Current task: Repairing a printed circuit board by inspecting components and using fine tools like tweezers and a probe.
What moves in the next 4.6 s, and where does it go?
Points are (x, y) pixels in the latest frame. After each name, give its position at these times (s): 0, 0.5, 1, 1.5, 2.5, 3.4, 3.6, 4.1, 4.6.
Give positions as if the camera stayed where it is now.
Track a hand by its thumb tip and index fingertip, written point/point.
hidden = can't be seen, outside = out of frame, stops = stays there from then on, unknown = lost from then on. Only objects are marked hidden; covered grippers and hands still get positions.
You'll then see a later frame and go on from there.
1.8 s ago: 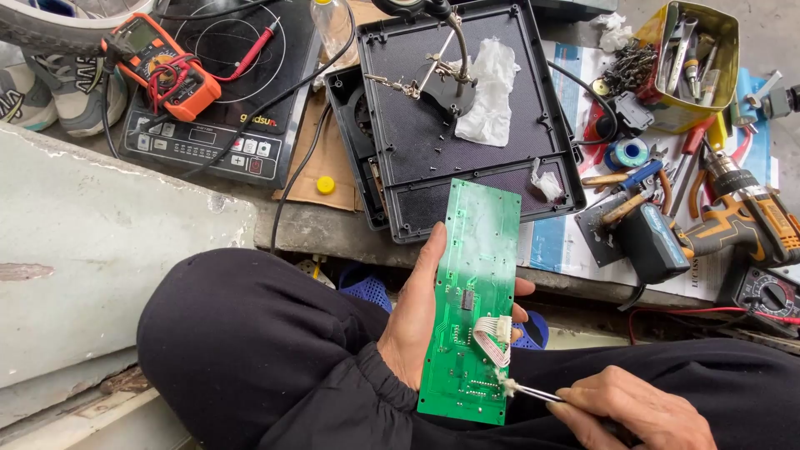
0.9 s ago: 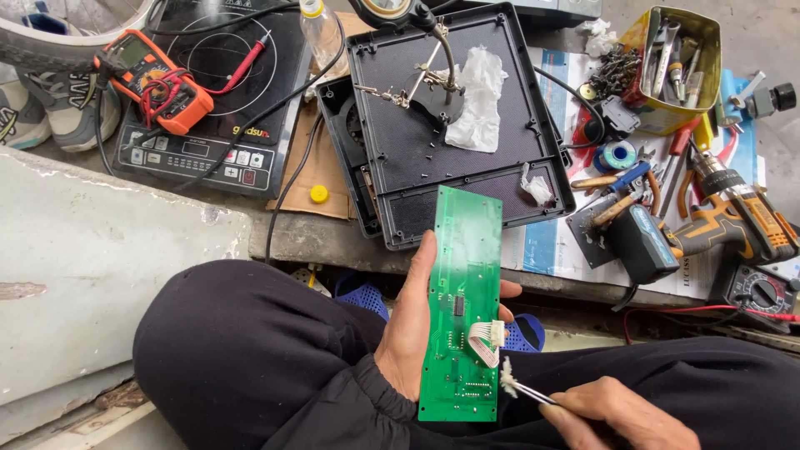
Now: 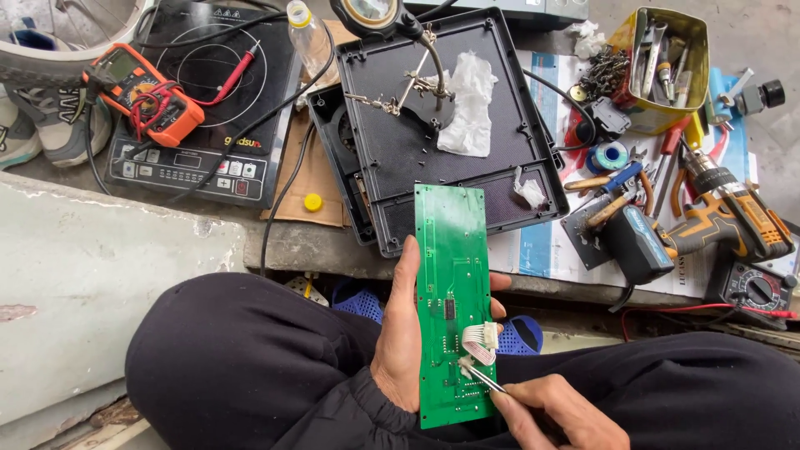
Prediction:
green circuit board with ribbon cable: (455, 306) (456, 308) (437, 297) (430, 294) (428, 299) (438, 297) (437, 294) (440, 293) (448, 297)
metal tweezers: (502, 392) (498, 389) (484, 381) (493, 381) (485, 349) (543, 344) (542, 342) (542, 340) (548, 354)
small white cleaning wad: (468, 366) (457, 363) (454, 350) (465, 349) (468, 312) (545, 282) (543, 278) (539, 277) (529, 308)
left hand: (405, 243)/(491, 268) (406, 245)/(484, 256) (378, 258)/(462, 252) (371, 260)/(460, 253) (379, 263)/(449, 258) (371, 249)/(465, 251) (370, 246)/(468, 248) (375, 243)/(471, 247) (393, 239)/(473, 240)
right hand: (496, 397)/(503, 402) (491, 399)/(495, 398) (481, 392)/(484, 397) (492, 391)/(496, 397) (486, 364)/(495, 376) (555, 329)/(549, 342) (554, 326)/(548, 338) (553, 323)/(545, 338) (552, 359)/(555, 372)

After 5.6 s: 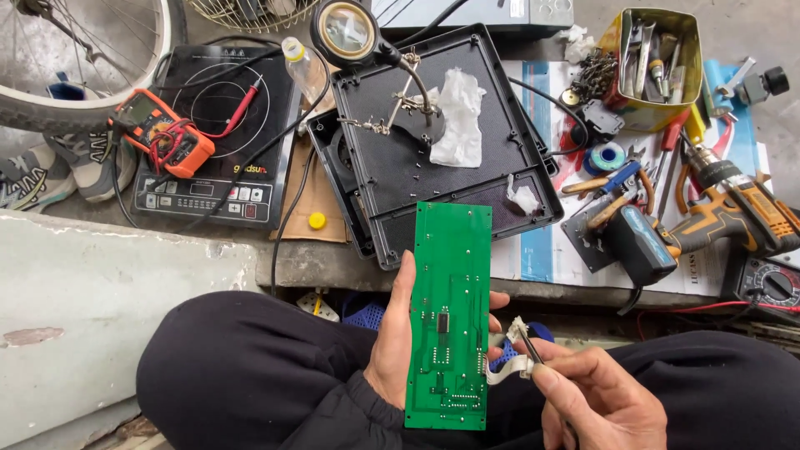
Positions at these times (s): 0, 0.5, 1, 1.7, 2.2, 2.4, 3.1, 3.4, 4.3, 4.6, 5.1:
green circuit board with ribbon cable: (450, 316) (450, 322) (444, 317) (429, 306) (431, 305) (432, 305) (428, 306) (424, 306) (423, 308) (401, 304) (349, 286)
metal tweezers: (544, 373) (543, 370) (580, 385) (493, 416) (496, 414) (497, 411) (516, 402) (519, 415) (571, 424) (618, 388) (572, 373)
small white cleaning wad: (518, 329) (517, 326) (566, 335) (472, 382) (473, 379) (474, 377) (485, 355) (484, 368) (465, 371) (448, 362) (414, 338)
left hand: (401, 257)/(482, 263) (406, 255)/(486, 270) (396, 256)/(480, 280) (371, 264)/(447, 252) (375, 266)/(452, 256) (376, 267)/(454, 255) (365, 265)/(439, 250) (363, 265)/(449, 259) (361, 265)/(443, 254) (331, 263)/(425, 251) (265, 269)/(348, 214)
right hand: (548, 378)/(550, 390) (544, 377)/(547, 383) (585, 397)/(588, 403) (495, 423)/(496, 435) (494, 421)/(498, 434) (497, 417)/(501, 430) (515, 417)/(517, 383) (517, 426)/(518, 400) outside/(572, 412) (677, 389)/(644, 391) (582, 366)/(556, 352)

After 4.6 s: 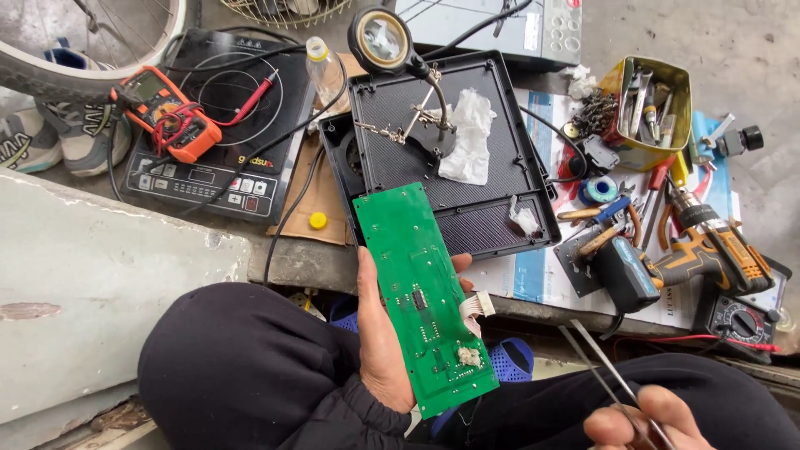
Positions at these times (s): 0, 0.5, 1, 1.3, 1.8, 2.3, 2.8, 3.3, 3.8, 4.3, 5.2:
green circuit board with ribbon cable: (425, 297) (385, 273) (391, 272) (392, 272) (392, 274) (398, 277) (402, 280) (403, 280) (409, 281) (410, 283) (422, 295)
metal tweezers: (619, 394) (576, 377) (541, 388) (534, 382) (532, 387) (531, 389) (529, 394) (532, 393) (590, 385) (545, 402) (543, 393)
small white cleaning wad: (469, 356) (447, 329) (453, 330) (460, 337) (460, 337) (465, 340) (470, 345) (468, 343) (498, 344) (483, 353) (477, 344)
left hand: (361, 251)/(452, 249) (307, 247)/(389, 203) (317, 254)/(405, 215) (318, 254)/(406, 217) (320, 254)/(407, 220) (328, 252)/(414, 219) (334, 253)/(417, 223) (335, 254)/(421, 224) (339, 248)/(420, 224) (338, 249)/(433, 230) (357, 249)/(448, 245)
right hand: (670, 398)/(647, 396) (587, 371)/(561, 358) (499, 378)/(526, 365) (495, 377)/(516, 362) (487, 373)/(509, 364) (490, 375)/(513, 366) (498, 383)/(523, 378) (492, 380)/(515, 370) (553, 367)/(556, 367) (516, 388)/(538, 391) (509, 378)/(530, 371)

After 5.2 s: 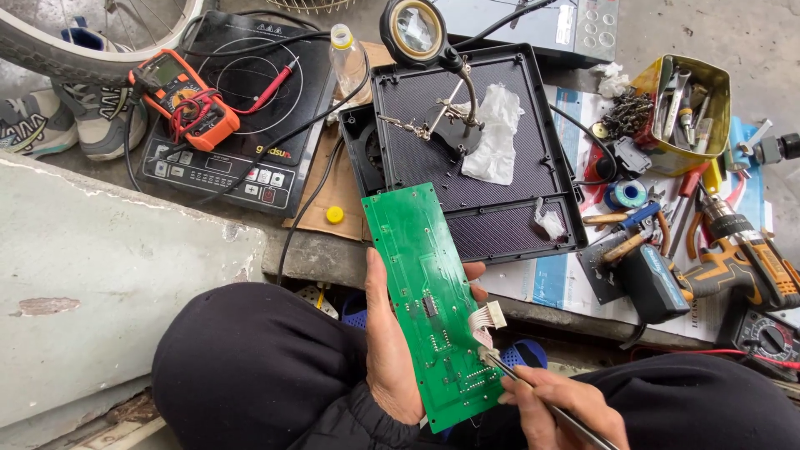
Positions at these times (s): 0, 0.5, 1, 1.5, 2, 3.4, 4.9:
green circuit board with ribbon cable: (434, 306) (436, 303) (436, 305) (437, 304) (438, 303) (433, 302) (415, 292)
metal tweezers: (556, 410) (541, 417) (523, 415) (526, 418) (536, 407) (516, 417) (549, 403)
small white cleaning wad: (488, 355) (473, 363) (463, 356) (464, 354) (470, 346) (474, 377) (447, 363)
left hand: (367, 256)/(462, 254) (370, 258)/(466, 256) (370, 259)/(468, 260) (372, 261)/(455, 252) (374, 261)/(461, 255) (365, 261)/(441, 241) (338, 266)/(407, 226)
right hand: (521, 393)/(543, 386) (504, 397)/(530, 403) (487, 398)/(509, 395) (487, 396)/(511, 392) (498, 390)/(514, 384) (514, 441)/(518, 424) (502, 388)/(510, 382)

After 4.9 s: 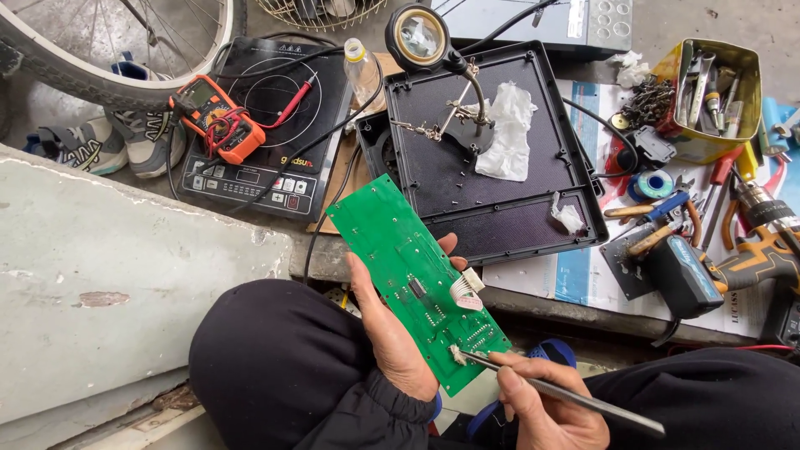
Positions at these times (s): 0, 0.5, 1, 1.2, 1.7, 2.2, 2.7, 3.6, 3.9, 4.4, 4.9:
green circuit board with ribbon cable: (420, 284) (419, 283) (421, 287) (426, 288) (455, 296) (455, 298) (464, 301) (456, 299) (453, 299) (453, 299) (486, 320)
metal tweezers: (560, 392) (559, 406) (552, 405) (544, 410) (566, 400) (565, 403) (574, 407) (587, 404) (587, 404) (581, 412) (588, 422)
small white cleaning wad: (458, 355) (475, 356) (465, 357) (470, 359) (464, 364) (479, 369) (485, 362) (484, 359) (485, 358) (487, 359) (484, 385)
left hand: (347, 259)/(412, 222) (347, 263)/(424, 226) (349, 259)/(431, 230) (355, 260)/(438, 234) (397, 246)/(476, 244) (396, 247)/(479, 247) (409, 248)/(483, 247) (397, 249)/(471, 241) (393, 251)/(467, 243) (393, 250)/(471, 246) (448, 250)/(523, 274)
right hand: (512, 378)/(521, 372) (524, 398)/(540, 383) (509, 396)/(523, 382) (508, 401)/(532, 390) (530, 403)/(550, 380) (540, 406)/(557, 388) (540, 399)/(554, 384) (545, 396)/(555, 375) (547, 393)/(559, 375) (554, 406)/(569, 393) (545, 436)/(544, 415)

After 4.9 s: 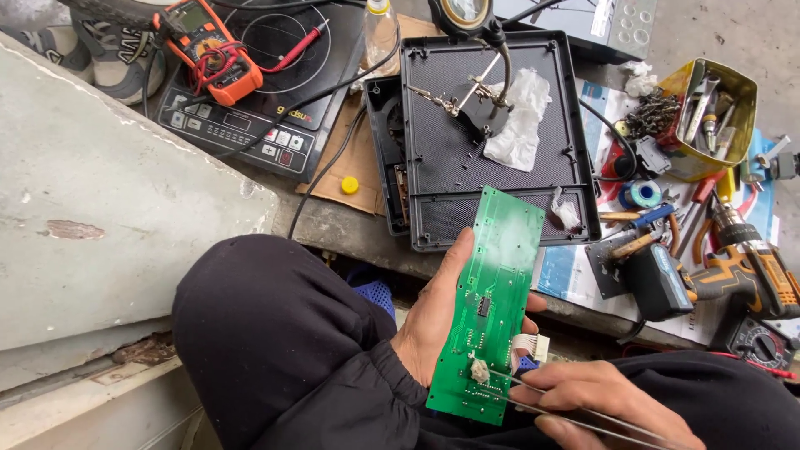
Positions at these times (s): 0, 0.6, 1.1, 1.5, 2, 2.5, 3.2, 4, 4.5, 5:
green circuit board with ribbon cable: (489, 306) (493, 310) (492, 308) (470, 283) (466, 283) (454, 273) (454, 276) (450, 276) stops
metal tweezers: (585, 413) (589, 418) (605, 412) (572, 415) (535, 414) (500, 406) (569, 397) (555, 408) (535, 403) (613, 406)
small white cleaning wad: (480, 370) (480, 375) (483, 374) (490, 364) (472, 356) (463, 350) (468, 350) (477, 360) (465, 347) (548, 342)
left hand: (459, 232)/(529, 265) (470, 236)/(535, 273) (467, 234)/(536, 272) (410, 226)/(492, 227) (401, 228)/(496, 236) (388, 233)/(470, 224) (387, 231)/(480, 232) (382, 231)/(466, 222) (381, 234)/(464, 221) (379, 233)/(481, 231)
right hand: (539, 424)/(543, 404) (529, 425)/(524, 401) (530, 406)/(535, 392) (553, 404)/(541, 385) (516, 403)/(520, 398) (477, 409)/(487, 399) (536, 383)/(541, 370) (540, 400)/(529, 383) (514, 398)/(514, 389) (612, 400)/(599, 376)

